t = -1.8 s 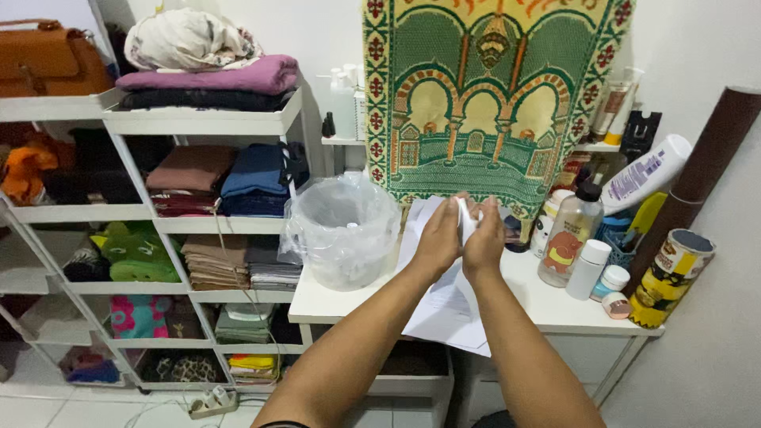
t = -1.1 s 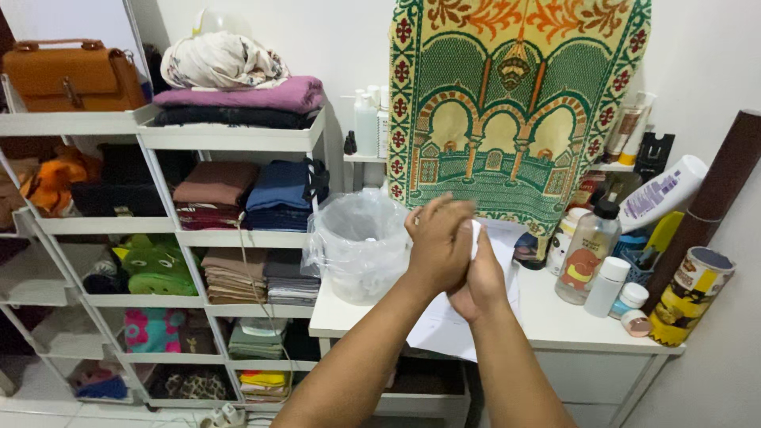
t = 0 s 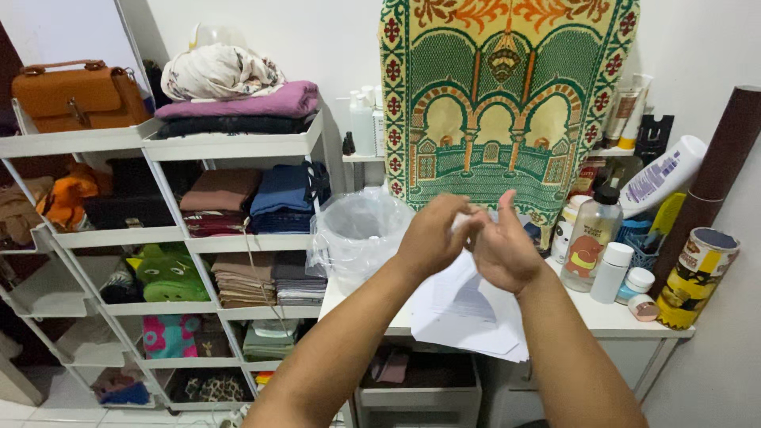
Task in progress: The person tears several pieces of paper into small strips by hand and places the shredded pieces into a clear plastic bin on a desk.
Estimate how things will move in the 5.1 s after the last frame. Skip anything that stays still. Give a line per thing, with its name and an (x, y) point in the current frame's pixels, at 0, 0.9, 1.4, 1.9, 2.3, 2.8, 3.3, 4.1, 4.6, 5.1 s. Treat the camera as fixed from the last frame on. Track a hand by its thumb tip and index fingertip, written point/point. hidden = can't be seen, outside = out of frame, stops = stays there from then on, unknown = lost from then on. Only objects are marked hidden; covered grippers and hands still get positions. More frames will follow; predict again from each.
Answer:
small crumpled white paper piece: (466, 220) (442, 201) (431, 193) (368, 185) (372, 186) (370, 194) (376, 194) (386, 193) (369, 185) (367, 184)
left hand: (475, 220)/(469, 208) (439, 203)/(442, 175) (363, 182)/(365, 177) (356, 211)/(358, 209) (351, 208)/(355, 204) (355, 208)/(354, 210) stops
right hand: (515, 192)/(450, 203) (454, 199)/(419, 201) (424, 177)/(426, 196) (370, 185)/(380, 197) (374, 191)/(381, 191) (370, 201)/(372, 191) (370, 189)/(381, 211) (384, 196)/(386, 186) (371, 189)/(381, 197) (369, 183)/(373, 186)

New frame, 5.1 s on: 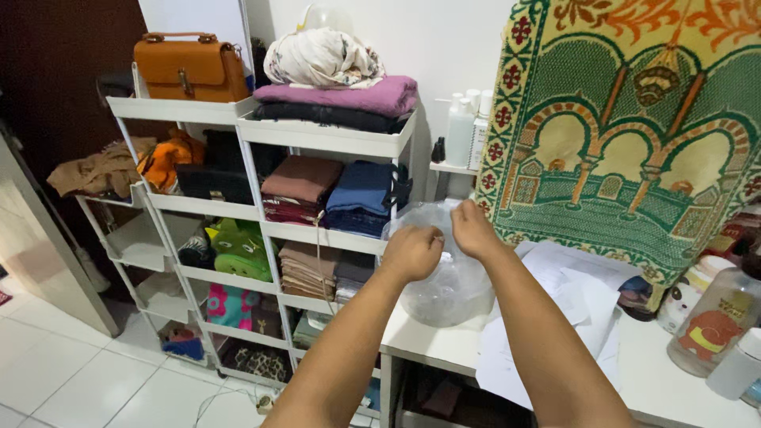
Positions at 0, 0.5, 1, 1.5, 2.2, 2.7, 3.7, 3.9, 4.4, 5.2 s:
torn white paper piece: (566, 297) (566, 297) (591, 317) (601, 285) (632, 252) (595, 275) hidden hidden hidden (577, 266)
left hand: (438, 240)/(438, 240) (447, 228)/(441, 229) (564, 369)/(559, 322) (546, 285)/(543, 287) (561, 262)/(574, 263) (567, 246)/(564, 232) (580, 302)/(587, 266) (640, 325)/(641, 276) (558, 234)/(561, 258) (562, 247)/(561, 238)
right hand: (456, 206)/(459, 209) (515, 230)/(516, 220) (600, 298)/(594, 284) (583, 310)/(582, 288) (568, 273)/(608, 224) (583, 257)/(568, 247) (639, 246)/(599, 266) (665, 258)/(564, 254) (686, 269)/(623, 258) (623, 279)/(592, 280)

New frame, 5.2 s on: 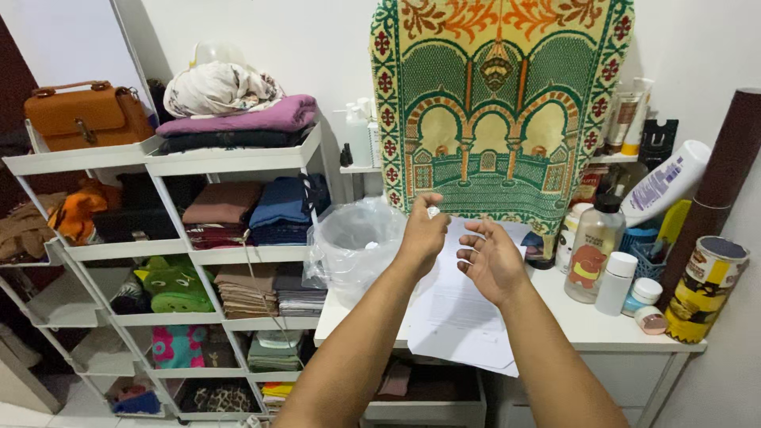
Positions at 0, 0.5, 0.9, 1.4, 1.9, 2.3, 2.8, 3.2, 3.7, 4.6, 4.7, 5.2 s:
torn white paper piece: (433, 213) (426, 210) (403, 215) hidden hidden hidden hidden hidden hidden hidden hidden hidden
triangular torn white paper piece: (490, 269) (490, 269) (490, 269) (490, 269) (490, 269) (490, 269) (505, 267) (514, 249) (509, 197) (468, 234) (469, 236) (478, 227)
left hand: (443, 207)/(442, 200) (440, 210)/(433, 200) (414, 207)/(416, 224) (363, 205)/(365, 211) (356, 231)/(353, 213) (365, 210)/(359, 199) (508, 279)/(480, 279) (499, 253)/(498, 248) (489, 236)/(486, 219) (464, 213)/(465, 223) (463, 217)/(464, 222) (474, 231)/(475, 208)
right hand: (487, 221)/(469, 228) (466, 225)/(455, 227) (460, 224)/(454, 226) (443, 220)/(437, 223) (393, 214)/(399, 199) (441, 214)/(439, 205) (515, 257)/(526, 252) (516, 236)/(521, 236) (528, 223)/(525, 221) (506, 207)/(499, 222) (503, 210)/(501, 216) (513, 205)/(498, 206)

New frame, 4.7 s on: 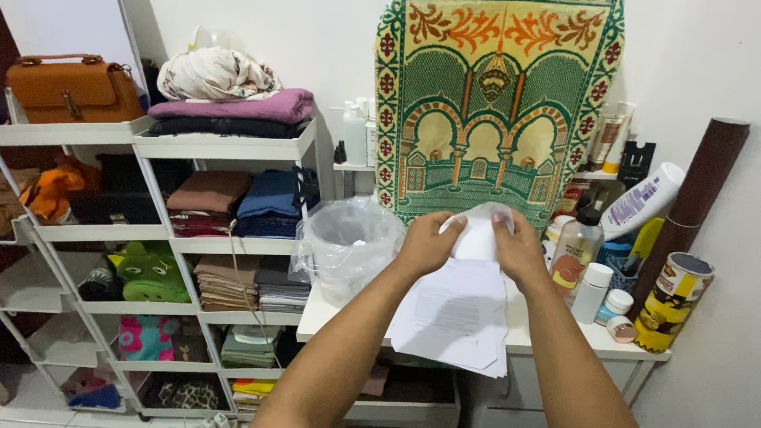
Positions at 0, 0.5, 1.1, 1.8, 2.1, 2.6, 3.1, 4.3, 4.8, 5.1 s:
triangular torn white paper piece: (478, 232) (486, 225) (461, 213) (498, 245) (473, 232) (446, 229) hidden (356, 201) stops
left hand: (462, 218)/(461, 223) (472, 231)/(473, 210) (455, 201)/(459, 212) (493, 248)/(488, 207) (457, 211)/(488, 219) (463, 218)/(454, 241) (446, 215)/(457, 223) (350, 200)/(345, 196) (348, 194)/(346, 197) (344, 197)/(346, 198)
right hand: (497, 215)/(493, 221) (506, 211)/(492, 211) (484, 223)/(460, 216) (527, 222)/(497, 238) (483, 229)/(480, 211) (545, 206)/(516, 204) (529, 213)/(502, 223) (366, 193)/(367, 197) (371, 182)/(369, 186) (366, 183)/(366, 191)

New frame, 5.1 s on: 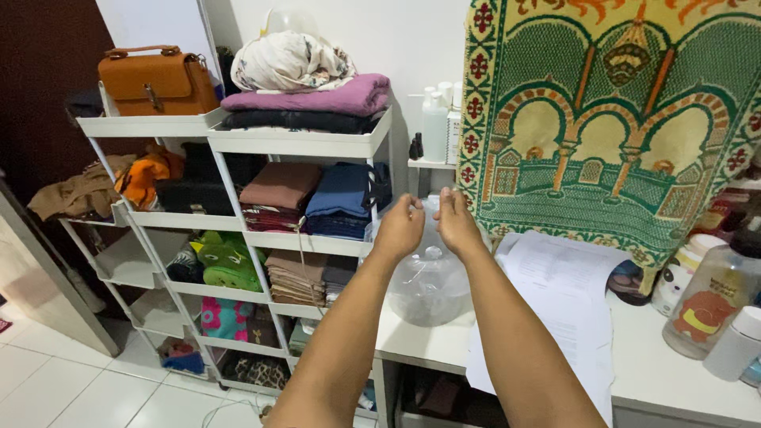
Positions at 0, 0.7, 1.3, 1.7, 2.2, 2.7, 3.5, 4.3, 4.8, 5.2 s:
printed white paper sheet: (554, 315) (554, 315) (554, 315) (554, 315) (554, 315) (554, 315) (554, 315) (550, 322) (575, 306) (616, 283)
left hand: (419, 207)/(420, 206) (427, 207)/(425, 219) (425, 207)/(425, 216) (428, 202)/(423, 222) (430, 228)/(421, 218) (491, 215)/(483, 211) (540, 237)/(541, 238) (540, 253)/(534, 234) (571, 238)/(558, 207) (549, 199)/(540, 192)
right hand: (445, 190)/(443, 197) (447, 191)/(443, 199) (455, 189)/(446, 197) (454, 188)/(443, 197) (453, 187)/(448, 189) (570, 221)/(572, 223) (588, 304)/(599, 291) (568, 313)/(586, 283) (625, 237)/(624, 235) (638, 230)/(647, 226)

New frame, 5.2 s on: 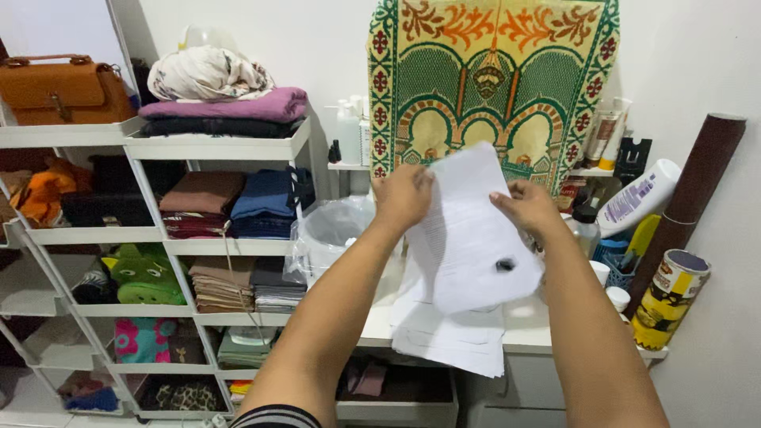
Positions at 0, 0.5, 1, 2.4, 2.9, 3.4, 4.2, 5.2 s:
printed white paper sheet: (473, 231) (465, 237) (469, 266) (460, 266) (445, 260) (421, 234) (429, 233) (441, 224)
small torn white paper scrap: hidden hidden hidden hidden (485, 215) (551, 197) hidden hidden
left hand: (429, 176)/(424, 173) (420, 185)/(413, 147) (458, 206)/(454, 207) (447, 213)/(439, 216) (427, 208)/(421, 209) (372, 185)/(367, 190) (398, 186)/(397, 182) (425, 182)/(416, 190)
right hand: (493, 198)/(501, 195) (493, 189)/(497, 183) (473, 202)/(477, 202) (467, 203)/(470, 207) (481, 225)/(474, 217) (562, 189)/(567, 190) (484, 196)/(497, 170) (529, 191)/(526, 195)

